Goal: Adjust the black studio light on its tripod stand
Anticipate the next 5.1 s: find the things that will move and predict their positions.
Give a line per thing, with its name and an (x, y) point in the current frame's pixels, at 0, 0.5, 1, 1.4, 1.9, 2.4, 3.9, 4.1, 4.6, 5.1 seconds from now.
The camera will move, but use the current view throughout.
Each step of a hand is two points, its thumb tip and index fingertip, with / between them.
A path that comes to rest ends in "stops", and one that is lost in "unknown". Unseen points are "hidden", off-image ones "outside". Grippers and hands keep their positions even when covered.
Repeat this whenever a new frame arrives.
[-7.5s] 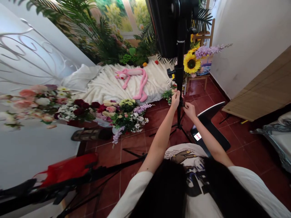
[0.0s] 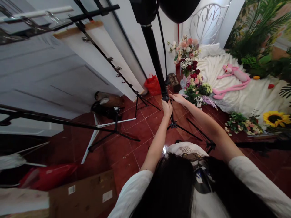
black studio light on tripod stand: (268, 146) (268, 146) (268, 146) (268, 146) (268, 146) (268, 146) (268, 146) (268, 146) (268, 146) outside
black studio light with reflector on tripod stand: (157, 67) (156, 63) (154, 61) (153, 59) (157, 62) (157, 60) (157, 56) (156, 56) (168, 95) (168, 95)
left hand: (168, 99)/(167, 98) (171, 100)/(168, 97) (167, 94)/(168, 93) (165, 93)/(169, 100) (165, 90)/(170, 99) (165, 90)/(170, 99) (166, 91)/(170, 97) (166, 99)/(168, 98) (212, 126)/(212, 129) unknown
right hand: (168, 94)/(171, 99) (160, 100)/(162, 90) (156, 88)/(158, 78) (158, 91)/(160, 80) (172, 101)/(171, 99) (169, 94)/(172, 95) (171, 96)/(174, 102) (178, 104)/(177, 106) (226, 133)/(224, 132) (261, 156)/(263, 155)

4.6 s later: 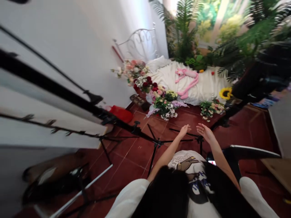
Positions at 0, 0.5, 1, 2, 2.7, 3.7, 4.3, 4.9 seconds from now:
black studio light on tripod stand: (239, 102) (240, 101) (242, 101) (244, 99) (253, 87) hidden (253, 87) (252, 87)
right hand: (200, 124)/(199, 124) (228, 127)/(228, 126) (229, 124)/(230, 131) (225, 107)/(235, 104) (238, 93)/(237, 99) (225, 129)/(230, 131) (228, 123)/(228, 132) (221, 123)/(229, 131)

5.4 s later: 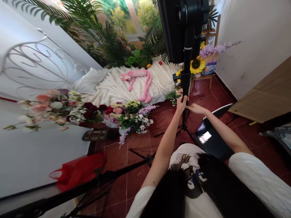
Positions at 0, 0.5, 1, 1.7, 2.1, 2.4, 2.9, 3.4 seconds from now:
black studio light on tripod stand: (187, 64) (186, 64) (188, 95) stops
black studio light with reflector on tripod stand: (73, 193) (73, 193) (73, 193) outside outside outside outside outside
left hand: (186, 95)/(188, 99) (186, 96)/(188, 99) (168, 142)/(167, 146) (67, 196)/(77, 184) (65, 197)/(87, 179) (67, 193)/(90, 177) (69, 191)/(90, 176) (67, 192)/(90, 178)
right hand: (183, 108)/(192, 111) (185, 104)/(192, 111) (176, 123)/(182, 126) (158, 137)/(167, 136) (137, 150)/(143, 149) (108, 163)/(96, 165) (104, 163)/(99, 167) (99, 167)/(93, 168)

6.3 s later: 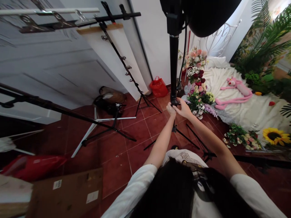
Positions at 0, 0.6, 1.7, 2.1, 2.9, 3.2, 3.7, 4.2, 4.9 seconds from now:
black studio light on tripod stand: (268, 162) (268, 162) (268, 162) (268, 162) (268, 162) (268, 162) (268, 162) outside outside
black studio light with reflector on tripod stand: (174, 70) (174, 69) (175, 69) (175, 68) (175, 71) (175, 72) (177, 101) stops
left hand: (169, 103)/(174, 104) (168, 103)/(173, 104) (169, 103)/(174, 104) (169, 102)/(174, 104) (170, 103)/(173, 103) (169, 105)/(174, 104) (203, 123)/(204, 125) unknown
right hand: (173, 107)/(175, 99) (179, 103)/(176, 99) (179, 100)/(177, 101) (181, 101)/(177, 100) (177, 99)/(181, 102) (181, 107)/(183, 108) (222, 143)/(220, 142) (258, 171)/(257, 169) (259, 164)/(258, 176)

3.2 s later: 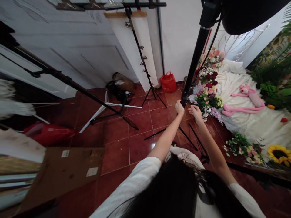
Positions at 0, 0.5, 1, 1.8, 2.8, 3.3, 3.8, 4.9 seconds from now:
black studio light on tripod stand: (268, 178) (268, 178) outside outside outside outside outside outside
black studio light with reflector on tripod stand: (192, 70) (188, 99) stops
left hand: (178, 102)/(182, 102) (208, 126)/(208, 128) unknown
right hand: (190, 105)/(192, 107) (225, 150)/(222, 149) (259, 187)/(258, 184) (261, 179)/(257, 191) outside (289, 171)/outside (284, 186)/outside (269, 189)/(256, 192)

